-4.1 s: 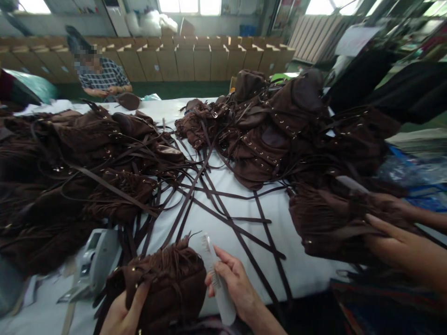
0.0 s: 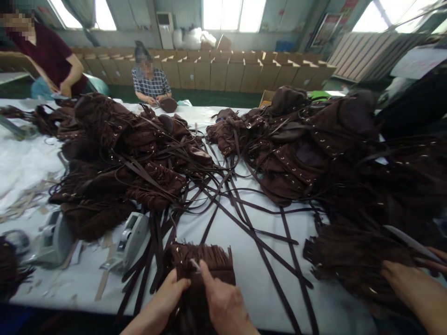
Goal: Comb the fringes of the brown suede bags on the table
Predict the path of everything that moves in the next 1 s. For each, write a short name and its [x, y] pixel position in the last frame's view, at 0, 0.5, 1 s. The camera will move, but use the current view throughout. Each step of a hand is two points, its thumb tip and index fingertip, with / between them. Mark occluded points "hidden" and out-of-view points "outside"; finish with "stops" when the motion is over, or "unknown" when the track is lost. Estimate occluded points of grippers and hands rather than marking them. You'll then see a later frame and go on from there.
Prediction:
grey plastic comb: [196, 266] [257, 259] [260, 250]
brown suede fringed bag: [199, 284] [198, 295] [181, 301]
left hand: [192, 278]/[195, 265] [180, 289]/[182, 284] [168, 290]/[167, 286]
right hand: [214, 285]/[205, 259] [260, 261]/[255, 254] [267, 266]/[257, 249]

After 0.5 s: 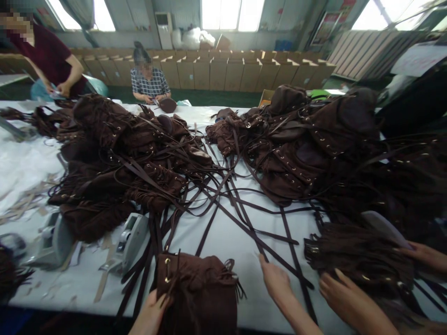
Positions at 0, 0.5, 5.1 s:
grey plastic comb: [257, 258] [260, 249] [229, 258]
brown suede fringed bag: [198, 293] [179, 300] [170, 285]
left hand: [179, 287]/[181, 282] [167, 288]/[166, 284] [159, 268]/[157, 266]
right hand: [260, 259]/[255, 252] [267, 265]/[258, 248] [219, 267]/[222, 276]

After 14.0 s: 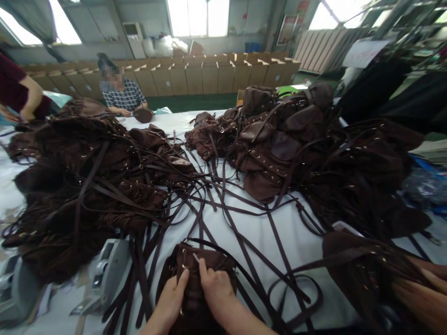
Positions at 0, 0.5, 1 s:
grey plastic comb: [197, 260] [246, 228] hidden
brown suede fringed bag: [198, 284] [203, 294] [197, 281]
left hand: [191, 264]/[197, 271] [185, 278]/[186, 294] [198, 290]/[200, 274]
right hand: [210, 271]/[203, 255] [249, 240]/[247, 237] unknown

